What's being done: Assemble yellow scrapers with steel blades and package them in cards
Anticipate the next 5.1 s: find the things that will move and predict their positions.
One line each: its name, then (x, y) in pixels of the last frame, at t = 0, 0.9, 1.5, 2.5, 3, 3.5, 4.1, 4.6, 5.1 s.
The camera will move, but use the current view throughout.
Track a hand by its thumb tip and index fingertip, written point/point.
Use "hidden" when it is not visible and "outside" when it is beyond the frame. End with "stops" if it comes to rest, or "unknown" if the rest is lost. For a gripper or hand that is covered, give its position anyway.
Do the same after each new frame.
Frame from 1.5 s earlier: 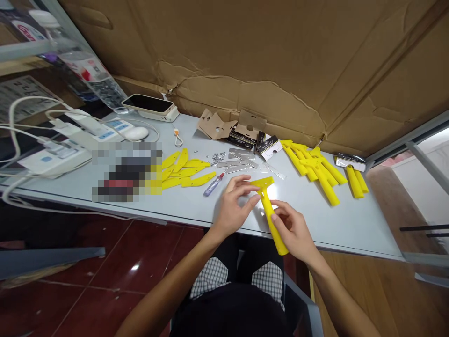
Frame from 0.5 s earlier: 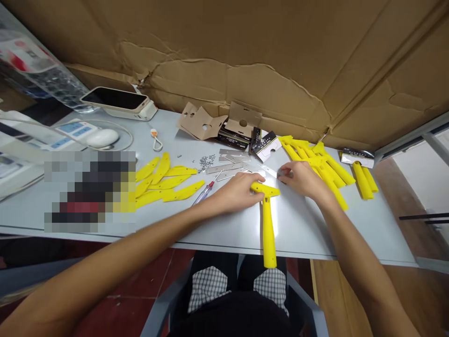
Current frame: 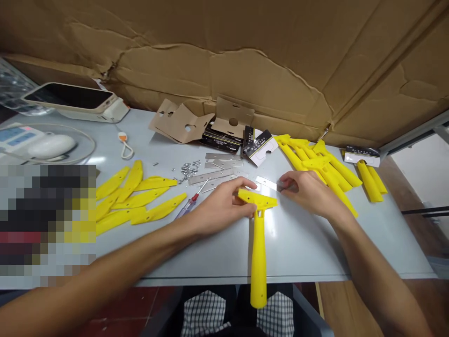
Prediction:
yellow scraper handle: (259, 245) (255, 235) (255, 237) (254, 241) (260, 234) (266, 232) (271, 221) stops
steel scraper blade: (267, 183) (258, 181) (256, 183) (258, 187) (256, 182) (258, 181) (265, 175) stops
left hand: (257, 209)/(258, 191) (259, 194)/(259, 187) (263, 196)/(261, 184) (259, 185)/(255, 188) (254, 181)/(252, 185) (254, 183)/(252, 182) (231, 167)/(229, 159) (159, 184)/(164, 177) (168, 180)/(171, 178)
right hand: (286, 191)/(281, 188) (269, 187)/(271, 184) (264, 189)/(268, 188) (268, 197)/(267, 189) (271, 184)/(269, 183) (268, 183)/(271, 193) (274, 178)/(278, 185) stops

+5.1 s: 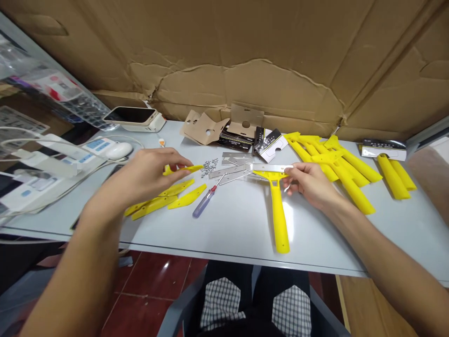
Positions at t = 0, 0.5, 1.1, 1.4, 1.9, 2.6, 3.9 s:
yellow scraper handle: (278, 210) (278, 210) (274, 212) (273, 212) (277, 214) (268, 211) (277, 213)
yellow plastic clamp plate: (185, 169) (269, 153) (269, 169) (266, 168) (267, 172) (264, 168) (264, 172)
left hand: (193, 172)/(195, 172) (269, 159)/(276, 153) (268, 168)/(269, 166) (271, 170)/(264, 158) (271, 172)/(266, 167) (269, 168)/(266, 165) (275, 170)/(265, 169)
right hand: (279, 172)/(285, 178) (280, 171)/(284, 177) (279, 172)/(282, 179) (281, 170)/(277, 177) (284, 167)/(273, 174) (283, 168)/(274, 174) (282, 168)/(276, 178)

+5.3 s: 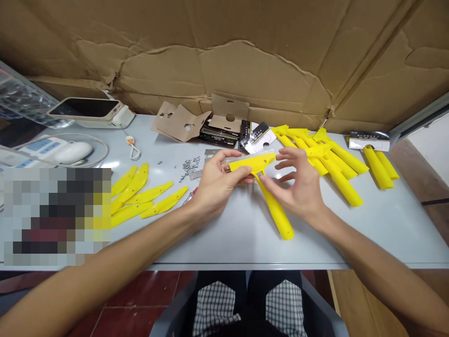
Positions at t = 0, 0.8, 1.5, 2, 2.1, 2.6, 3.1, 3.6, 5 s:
yellow scraper handle: (272, 201) (278, 196) stops
steel scraper blade: (251, 156) (251, 159) (254, 165) (254, 166) (253, 166) (252, 167) (253, 166) (253, 167) (261, 161)
yellow plastic clamp plate: (253, 164) (257, 165) (256, 171) (256, 172) (255, 173) (254, 174) (254, 173) (255, 173) (259, 170)
yellow plastic clamp plate: (166, 202) (166, 202) (166, 202) (166, 202) (166, 202) (166, 202) (189, 208) stops
yellow plastic clamp plate: (151, 194) (151, 194) (151, 194) (151, 194) (151, 194) (151, 194) (181, 189) (182, 190) hidden
purple-handled screwdriver: (180, 214) (180, 214) (180, 214) (180, 214) (180, 214) (180, 214) (199, 213) stops
left hand: (254, 168)/(241, 155) (258, 164)/(249, 159) (170, 164)/(171, 163) (167, 165)/(170, 167) unknown
right hand: (262, 179)/(274, 153) (269, 187)/(260, 172) (270, 189)/(260, 175) (269, 189)/(258, 175) (269, 189)/(258, 175) (269, 190)/(257, 177) stops

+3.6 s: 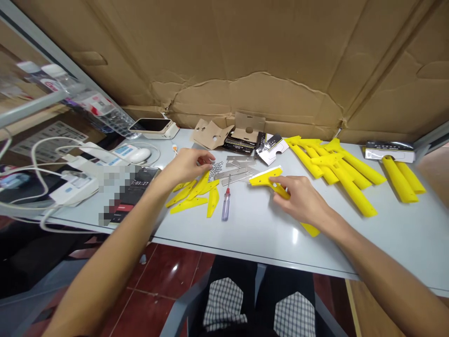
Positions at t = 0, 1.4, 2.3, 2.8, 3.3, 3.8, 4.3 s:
steel scraper blade: (265, 171) (272, 166) (265, 168) (265, 166) (270, 164) (269, 162) (271, 165)
left hand: (213, 166)/(214, 163) (258, 180)/(260, 182) (258, 180)/(259, 171) (242, 159)/(241, 156) (234, 171)/(238, 172) (259, 176)/(261, 168) (253, 168)/(253, 161)
right hand: (278, 193)/(268, 182) (276, 193)/(266, 180) (275, 192)/(265, 180) (278, 188)/(269, 178) (283, 186)/(274, 174) (282, 186)/(272, 174) (283, 189)/(265, 173)

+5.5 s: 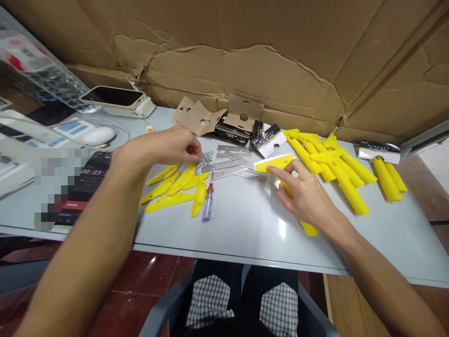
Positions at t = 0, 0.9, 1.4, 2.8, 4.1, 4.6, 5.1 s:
yellow scraper handle: (291, 193) (300, 203) (296, 204) stops
yellow plastic clamp plate: (274, 164) (264, 170) (262, 172) (259, 173) stops
left hand: (198, 161)/(194, 164) (258, 168)/(257, 172) (258, 167)/(259, 171) (257, 167)/(263, 166) (256, 167)/(258, 170) (259, 168)/(262, 170) (258, 167)/(258, 169)
right hand: (282, 185)/(267, 170) (280, 189)/(263, 165) (277, 190)/(262, 168) (273, 186)/(259, 168) stops

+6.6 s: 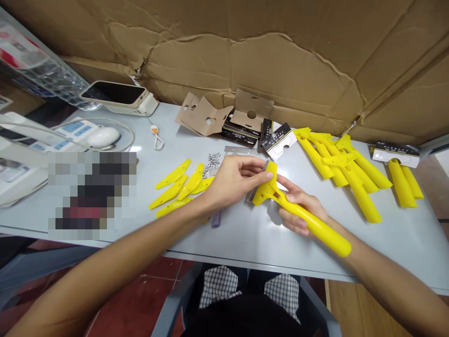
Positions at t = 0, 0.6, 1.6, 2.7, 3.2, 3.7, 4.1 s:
yellow scraper handle: (304, 215) (308, 215) (298, 202) (296, 202) (296, 201) (298, 201) (308, 206)
steel scraper blade: (257, 183) (261, 181) (287, 163) (284, 161) (282, 161) (283, 160) hidden
yellow plastic clamp plate: (265, 183) (269, 182) (284, 169) (280, 170) stops
small metal screw: hidden (274, 174) hidden hidden hidden hidden (283, 161)
left hand: (274, 176)/(273, 170) (277, 174)/(277, 169) (273, 168)/(280, 162) (275, 172)/(275, 164) (268, 163)/(275, 164) (269, 164)/(276, 163) (275, 173)/(276, 166)
right hand: (283, 197)/(267, 176) (288, 197)/(272, 174) (290, 193)/(276, 174) (287, 194)/(274, 177) (289, 193)/(276, 176) (290, 192)/(279, 174) (290, 188)/(278, 169)

